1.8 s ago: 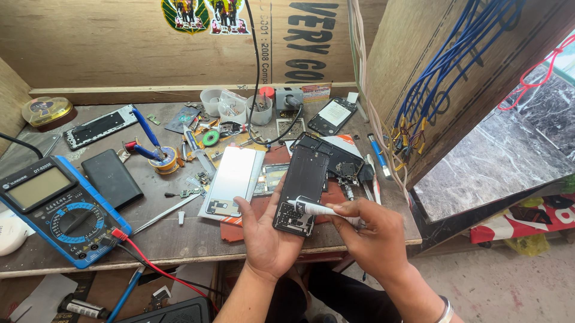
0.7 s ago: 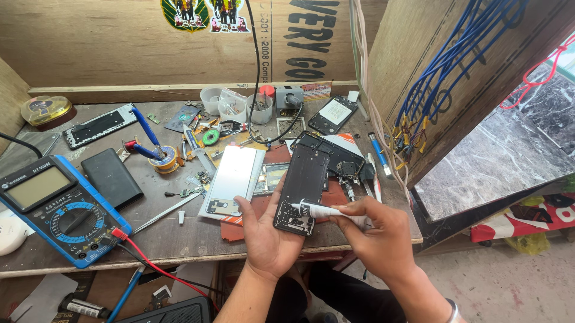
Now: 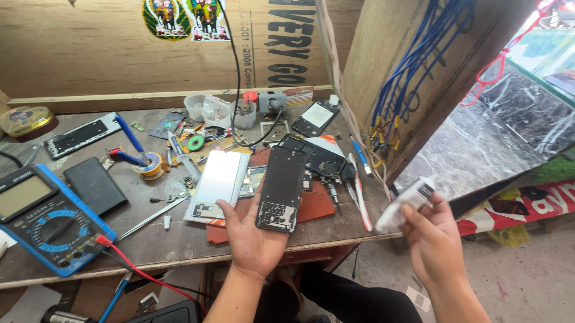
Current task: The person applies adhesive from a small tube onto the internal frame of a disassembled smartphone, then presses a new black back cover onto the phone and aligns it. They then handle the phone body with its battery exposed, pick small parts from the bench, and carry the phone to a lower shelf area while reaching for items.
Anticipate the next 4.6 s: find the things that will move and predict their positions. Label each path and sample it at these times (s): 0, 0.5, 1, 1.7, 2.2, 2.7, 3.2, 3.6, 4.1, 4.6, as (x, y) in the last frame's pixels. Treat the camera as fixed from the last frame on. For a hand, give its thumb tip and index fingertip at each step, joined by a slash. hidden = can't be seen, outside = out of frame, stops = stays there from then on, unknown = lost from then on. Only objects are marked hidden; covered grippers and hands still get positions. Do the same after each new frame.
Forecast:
disassembled smartphone body: (281, 190) (276, 200) (276, 192) (264, 190) (262, 190) (267, 181) (196, 209) (141, 206) (131, 208) (140, 212)
white adhesive tube: (404, 205) (390, 205) (394, 193) (380, 195) (376, 195) (308, 173) stops
black phone panel with silver reverse: (216, 185) (216, 185) (216, 185) (216, 185) (216, 185) (216, 185) (216, 185) (146, 149) (126, 141) (140, 148)
left hand: (213, 201)/(268, 177) (206, 210)/(266, 186) (202, 205)/(262, 181) (188, 201)/(252, 178) (187, 201)/(251, 178) (197, 186)/(255, 165) (105, 245)/(185, 205) (34, 249)/(129, 196) (48, 245)/(121, 195) (69, 242)/(138, 200)
right hand: (410, 211)/(419, 193) (390, 203)/(402, 188) (390, 199)/(408, 186) (380, 202)/(396, 187) (378, 198)/(395, 183) (425, 197)/(452, 193) (268, 195)/(275, 185) (165, 160)/(214, 126) (150, 176)/(201, 123) (184, 178)/(206, 140)

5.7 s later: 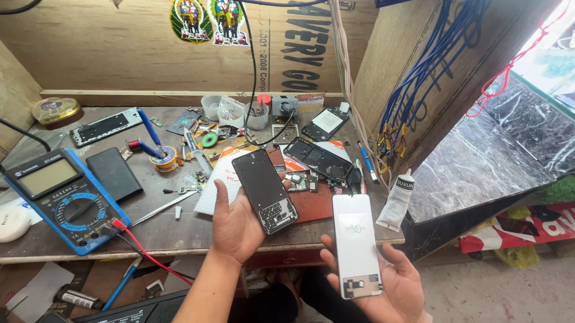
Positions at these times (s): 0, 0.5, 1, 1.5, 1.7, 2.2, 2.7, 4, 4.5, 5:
disassembled smartphone body: (265, 191) (269, 202) (281, 197) (289, 193) (299, 191) (312, 189) (324, 188) (333, 188) (340, 187) (344, 188)
black phone panel with silver reverse: (357, 246) (372, 249) (326, 212) (318, 194) (329, 188) (331, 182) (342, 180) (357, 179) (365, 179) (369, 181)
left hand: (212, 178)/(266, 166) (214, 185)/(271, 176) (228, 179)/(286, 170) (245, 177)/(297, 168) (253, 175)/(302, 166) (273, 167)/(327, 155) (284, 164)/(345, 155) (296, 166)/(349, 151) (303, 166)/(349, 148) (306, 168)/(352, 149)
right hand: (386, 248)/(347, 230) (404, 255)/(360, 236) (335, 224)/(345, 186) (325, 204)/(326, 172) (337, 199)/(334, 168) (339, 192)/(335, 157) (349, 190)/(345, 157) (357, 192)/(356, 158) (362, 191)/(362, 158) (365, 193)/(364, 160)

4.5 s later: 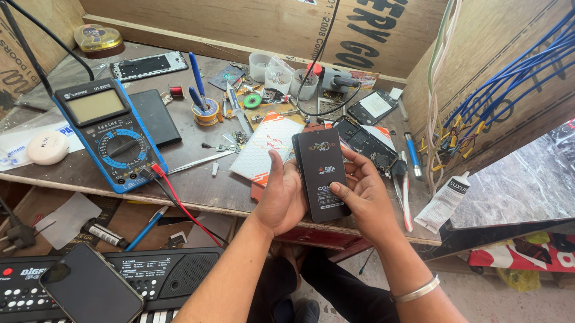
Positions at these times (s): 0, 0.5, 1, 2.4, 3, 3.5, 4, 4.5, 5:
black phone panel with silver reverse: (323, 175) (326, 178) (326, 181) (321, 182) (334, 187) (356, 194) (362, 199) (365, 201) (392, 215)
left hand: (264, 149)/(325, 140) (267, 151)/(328, 141) (268, 155)/(330, 148) (266, 158)/(326, 151) (311, 169)/(341, 162) (351, 196)/(355, 167) (358, 200)/(369, 174) (356, 201)/(368, 174) (394, 215)/(406, 180)
right hand: (330, 186)/(340, 152) (332, 189)/(342, 155) (333, 193)/(342, 158) (329, 195)/(338, 160) (340, 199)/(352, 164) (362, 207)/(376, 175) (366, 213)/(382, 178) (370, 215)/(385, 181) (420, 185)/(416, 184)

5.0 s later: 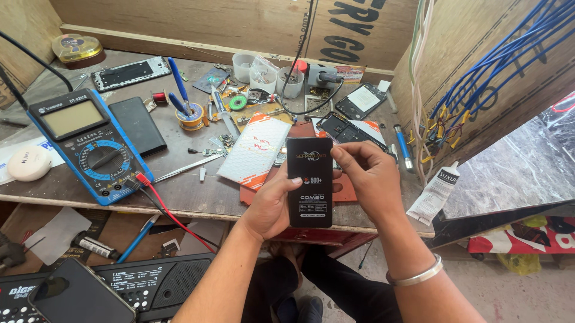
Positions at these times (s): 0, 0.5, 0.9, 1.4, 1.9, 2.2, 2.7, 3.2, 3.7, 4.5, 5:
disassembled smartphone body: hidden hidden hidden hidden hidden hidden hidden hidden hidden (349, 180) (340, 171)
black phone panel with silver reverse: (310, 183) (310, 185) (318, 186) (327, 184) (332, 186) (328, 181) (334, 182) (334, 182) (329, 179) (343, 174) hidden
left hand: (303, 180)/(322, 149) (302, 182)/(320, 152) (311, 182)/(329, 153) (317, 184)/(319, 169) (325, 183)/(321, 170) (320, 175)/(315, 165) (326, 172)/(320, 165) (326, 171)/(320, 165) (321, 171)/(317, 164) (365, 197)/(344, 172) (341, 185)/(337, 162)
right hand: (336, 153)/(337, 152) (329, 157)/(332, 156) (339, 155)/(341, 161) (349, 151)/(347, 156) (367, 164)/(358, 163) (356, 210)/(344, 209) (342, 212)/(345, 204) (342, 211)/(345, 203) (343, 207)/(338, 195) (357, 216)/(365, 199) (374, 230)/(386, 201)

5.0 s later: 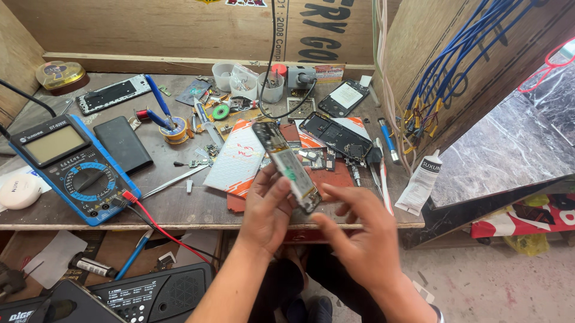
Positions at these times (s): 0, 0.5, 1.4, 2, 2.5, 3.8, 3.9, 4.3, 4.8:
disassembled smartphone body: (287, 167) (279, 170) (289, 168) (285, 168) (288, 166) (305, 169) (305, 171) (311, 177) (311, 176)
left hand: (286, 181)/(287, 158) (269, 183)/(283, 156) (284, 176)/(287, 161) (281, 177)/(284, 162) (287, 175)/(284, 162) (306, 178)/(299, 161) (308, 179)/(300, 162) (323, 193)/(307, 171) (325, 194)/(305, 170)
right hand: (320, 221)/(329, 191) (328, 214)/(327, 202) (326, 202)/(325, 195) (326, 202)/(324, 196) (327, 201)/(325, 194) (355, 212)/(349, 195) (365, 209)/(358, 194) (368, 211)/(365, 199) (359, 211)/(354, 199)

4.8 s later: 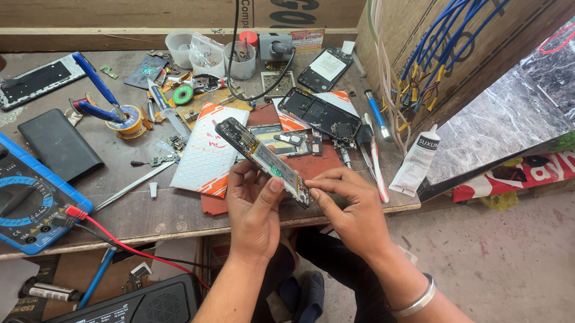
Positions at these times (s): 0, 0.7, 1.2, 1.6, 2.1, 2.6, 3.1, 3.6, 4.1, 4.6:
disassembled smartphone body: (263, 163) (264, 157) (257, 154) (254, 155) (257, 152) (264, 150) (274, 146) (280, 143) (283, 139) (285, 140)
left hand: (277, 182)/(258, 157) (279, 176)/(257, 151) (270, 171)/(250, 148) (267, 171)/(248, 149) (270, 169)/(251, 147) (280, 168)/(260, 145) (288, 163)/(270, 140) (293, 159)/(277, 138) (289, 153)/(279, 134) (293, 152)/(279, 132)
right hand: (316, 194)/(310, 182) (310, 183)/(304, 176) (306, 183)/(300, 176) (306, 185)/(301, 175) (309, 187)/(303, 174) (315, 188)/(310, 174) (322, 187)/(320, 171) (326, 183)/(324, 169) (334, 185)/(336, 168) (343, 181)/(335, 166)

